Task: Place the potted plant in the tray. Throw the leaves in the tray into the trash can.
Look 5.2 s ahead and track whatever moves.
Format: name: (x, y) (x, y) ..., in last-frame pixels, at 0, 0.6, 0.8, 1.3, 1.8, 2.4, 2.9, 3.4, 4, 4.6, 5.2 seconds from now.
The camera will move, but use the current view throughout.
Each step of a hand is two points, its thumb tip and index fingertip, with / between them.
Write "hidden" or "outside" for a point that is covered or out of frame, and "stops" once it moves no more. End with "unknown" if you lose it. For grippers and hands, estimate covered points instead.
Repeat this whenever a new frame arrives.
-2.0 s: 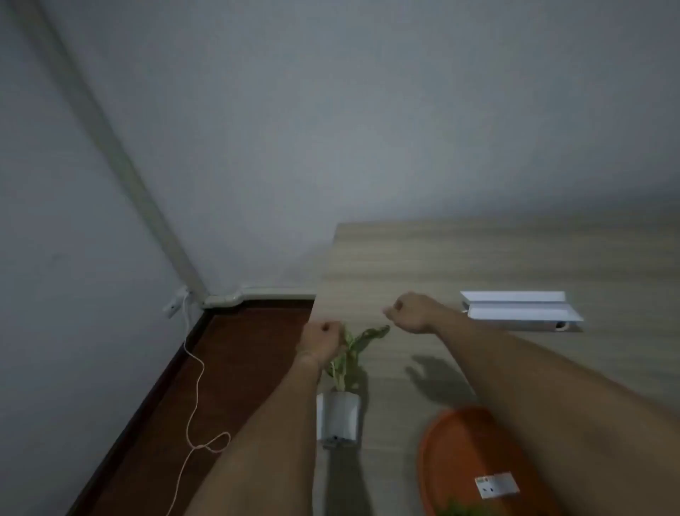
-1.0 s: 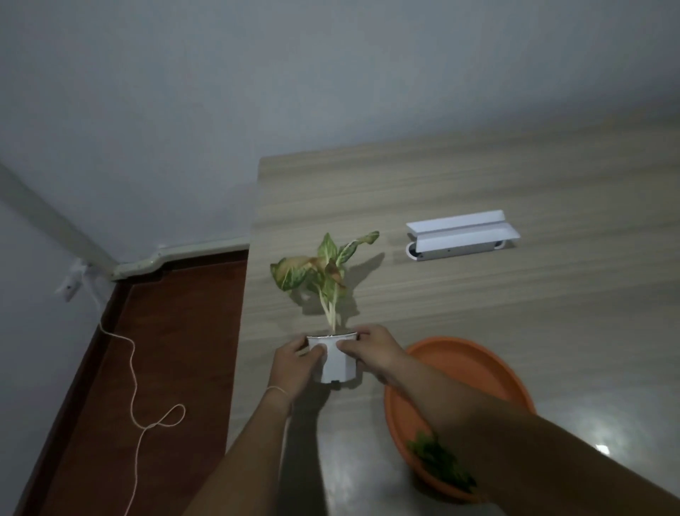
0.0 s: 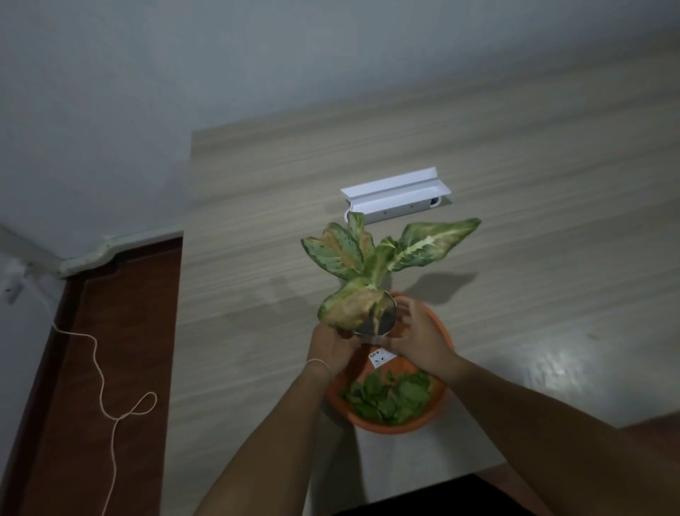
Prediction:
small sprig of green leaves: hidden hidden hidden (369, 380) (371, 373) (346, 370) (185, 515) outside outside outside outside
small sprig of green leaves: hidden hidden hidden (409, 384) (419, 363) (403, 350) (255, 454) outside outside outside outside
left hand: (367, 340)/(356, 325) (363, 401)/(367, 372) (358, 403)/(365, 381) (358, 386)/(366, 387) (365, 376)/(368, 368) (355, 376)/(349, 370) outside/(183, 514) outside outside outside outside
right hand: (373, 343)/(390, 303) (407, 390)/(399, 354) (408, 394)/(396, 370) (419, 382)/(408, 382) (422, 365)/(418, 359) (407, 356)/(403, 348) (248, 472)/(246, 460) outside outside outside outside

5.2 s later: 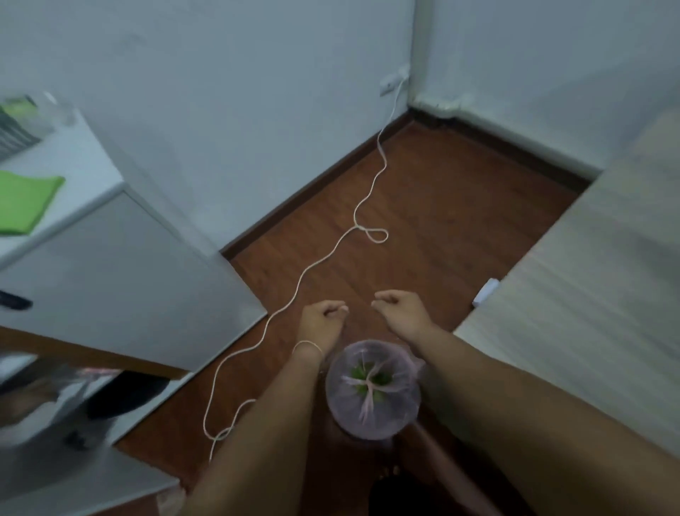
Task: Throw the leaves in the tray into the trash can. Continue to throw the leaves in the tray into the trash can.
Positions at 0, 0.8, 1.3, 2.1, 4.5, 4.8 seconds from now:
bunch of green leaves: outside outside outside outside (371, 383) (369, 384)
left hand: (345, 312)/(346, 308) outside outside outside (364, 390)/(364, 390) (353, 388)/(352, 382)
right hand: (372, 304)/(373, 299) outside outside outside (391, 383)/(392, 382) (384, 387)/(384, 388)

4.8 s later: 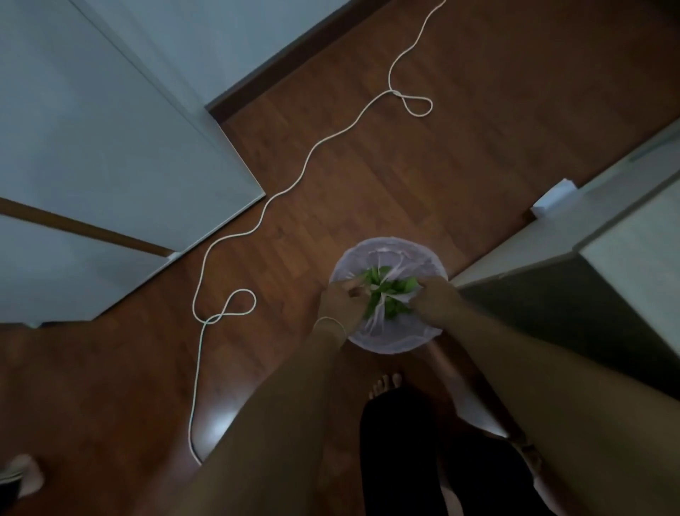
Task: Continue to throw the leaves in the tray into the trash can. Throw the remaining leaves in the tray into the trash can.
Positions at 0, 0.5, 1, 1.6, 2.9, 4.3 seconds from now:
left hand: (369, 293)/(368, 284) (399, 178)/(392, 173) unknown
right hand: (412, 297)/(410, 298) (468, 148)/(463, 134) unknown

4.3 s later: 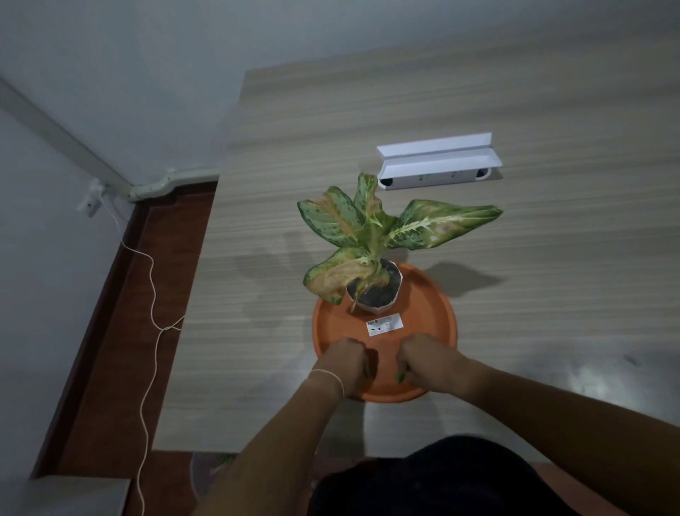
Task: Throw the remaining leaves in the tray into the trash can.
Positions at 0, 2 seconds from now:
small bunch of green leaves: (397, 373) (187, 491)
left hand: (351, 316)/(357, 307) (191, 499)/(193, 497)
right hand: (408, 374)/(407, 377) (201, 472)/(198, 470)

